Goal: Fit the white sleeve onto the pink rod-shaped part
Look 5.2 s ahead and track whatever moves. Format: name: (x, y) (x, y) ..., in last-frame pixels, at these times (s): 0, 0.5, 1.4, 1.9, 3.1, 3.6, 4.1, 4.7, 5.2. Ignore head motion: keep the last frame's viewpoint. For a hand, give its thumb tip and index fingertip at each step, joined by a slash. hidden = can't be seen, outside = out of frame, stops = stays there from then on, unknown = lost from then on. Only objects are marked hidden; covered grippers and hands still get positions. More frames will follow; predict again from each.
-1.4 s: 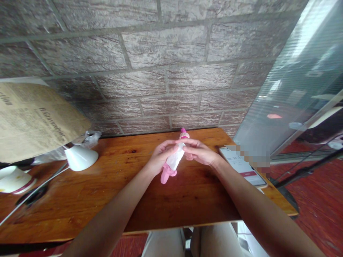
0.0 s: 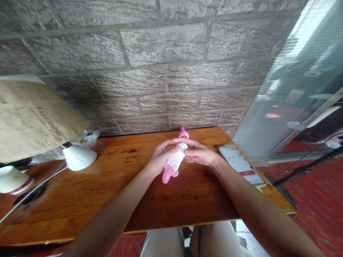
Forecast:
pink popsicle-shaped piece with white sleeve: (174, 163) (179, 158) (179, 159) (179, 158) (176, 156) (174, 155) (175, 147) stops
left hand: (180, 148)/(180, 145) (177, 145)/(176, 136) (174, 143)/(174, 137) (175, 144)/(173, 134) (172, 142)/(170, 134) (170, 140)/(169, 134) (173, 141)/(170, 131) (172, 142)/(169, 132) (174, 143)/(172, 133)
right hand: (185, 154)/(176, 144) (182, 143)/(177, 136) (180, 142)/(176, 136) (179, 142)/(175, 137) (177, 144)/(170, 135) (176, 145)/(171, 136) (178, 142)/(175, 132) (178, 143)/(176, 130) (180, 140)/(178, 129)

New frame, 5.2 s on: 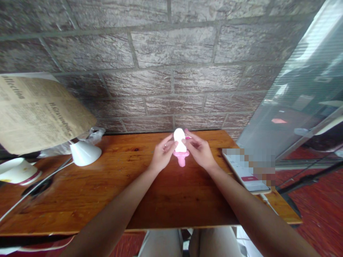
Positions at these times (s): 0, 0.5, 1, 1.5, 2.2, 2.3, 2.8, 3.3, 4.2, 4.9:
pink popsicle-shaped piece with white sleeve: (181, 148) (180, 147) (182, 149) (183, 147) (184, 143) (185, 143) (181, 137) (172, 134) (174, 128) (165, 139)
left hand: (179, 144)/(177, 134) (180, 145)/(178, 138) (181, 149)/(180, 140) (186, 157)/(187, 153) (184, 150)/(186, 150) (184, 150)/(185, 149) (179, 143)/(181, 143) (174, 141)/(176, 137) (151, 136)/(157, 137) (161, 135)/(167, 136)
right hand: (184, 142)/(183, 131) (182, 146)/(178, 142) (183, 150)/(181, 146) (184, 148)/(182, 145) (185, 145)/(184, 146) (185, 145)/(184, 146) (187, 141)/(184, 137) (178, 149)/(177, 146) (169, 138)/(172, 142) (162, 153)/(163, 153)

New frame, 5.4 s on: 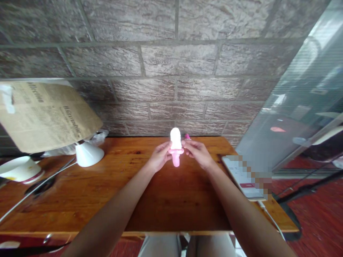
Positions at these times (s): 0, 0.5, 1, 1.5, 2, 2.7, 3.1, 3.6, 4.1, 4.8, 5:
pink popsicle-shaped piece with white sleeve: (176, 147) (178, 149) (176, 148) (176, 148) (179, 151) (179, 156) (179, 155) (185, 153) (184, 152) (182, 156) (183, 156)
left hand: (173, 143)/(177, 143) (175, 146)/(179, 145) (176, 145)/(178, 144) (176, 146)/(177, 142) (179, 147)/(181, 145) (180, 150)/(183, 151) (180, 149)/(183, 152) (183, 152)/(183, 149) (181, 151)/(181, 148) (181, 149)/(181, 149) (182, 150)/(184, 152)
right hand: (183, 142)/(180, 144) (183, 143)/(180, 145) (182, 146)/(180, 144) (181, 146)/(180, 141) (185, 142)/(183, 140) (185, 144)/(181, 139) (181, 146)/(178, 142) (180, 145)/(184, 143) (184, 142)/(185, 144) (186, 140)/(184, 139) (186, 140)/(184, 138)

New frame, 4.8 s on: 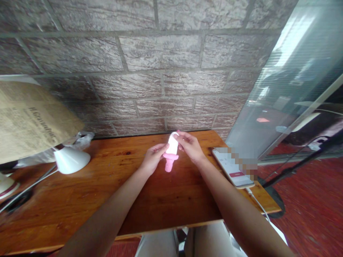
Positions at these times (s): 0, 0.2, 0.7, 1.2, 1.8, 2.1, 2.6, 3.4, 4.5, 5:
pink popsicle-shaped piece with white sleeve: (171, 152) (173, 153) (171, 156) (169, 160) (167, 158) (166, 158) (169, 158) (167, 158) (165, 162) (166, 164)
left hand: (170, 146)/(171, 146) (172, 146)/(174, 148) (172, 146)/(173, 151) (171, 147)/(169, 154) (169, 144)/(168, 151) (167, 142)/(168, 149) (166, 142)/(169, 144) (166, 140)/(167, 142) (158, 138)/(161, 137) (158, 139)/(161, 141)
right hand: (174, 136)/(173, 135) (174, 136)/(173, 134) (175, 135)/(172, 135) (174, 137)/(175, 142) (172, 137)/(175, 147) (169, 141)/(168, 146) (170, 142)/(168, 142) (168, 141)/(168, 144) (164, 149)/(163, 150) (164, 150)/(162, 151)

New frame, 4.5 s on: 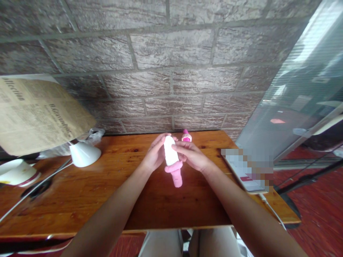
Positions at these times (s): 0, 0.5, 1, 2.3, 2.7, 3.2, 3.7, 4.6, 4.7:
pink popsicle-shaped piece with white sleeve: (173, 161) (174, 164) (173, 164) (169, 156) (170, 157) (171, 153) (173, 152) (173, 149) (172, 148)
right hand: (172, 148)/(170, 149) (172, 148)/(170, 150) (172, 148)/(169, 150) (170, 150)/(168, 148) (170, 151)/(169, 149) (173, 145)/(172, 144) (175, 143)/(173, 143) stops

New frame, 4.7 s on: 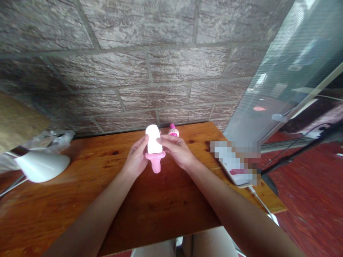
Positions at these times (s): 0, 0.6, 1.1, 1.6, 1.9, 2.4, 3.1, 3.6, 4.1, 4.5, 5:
pink popsicle-shaped piece with white sleeve: (154, 149) (155, 148) (159, 145) (156, 146) (156, 146) (155, 153) (151, 152) (153, 153) (152, 156) (151, 158) (151, 159)
left hand: (149, 135)/(158, 133) (147, 134)/(157, 136) (154, 139)/(157, 140) (153, 139)/(156, 142) (154, 138)/(156, 143) (150, 137)/(160, 136) (151, 140)/(151, 131) (154, 141)/(152, 130) (151, 140)/(152, 132) (152, 142)/(152, 132) (154, 143)/(154, 133)
right hand: (158, 141)/(155, 140) (160, 139)/(157, 138) (162, 135)/(160, 136) (159, 139)/(158, 137) (159, 140)/(158, 137) (158, 141)/(155, 142) (150, 151)/(148, 146) (150, 154)/(148, 150) (149, 156)/(147, 152) (148, 158)/(145, 152) (148, 158)/(145, 153)

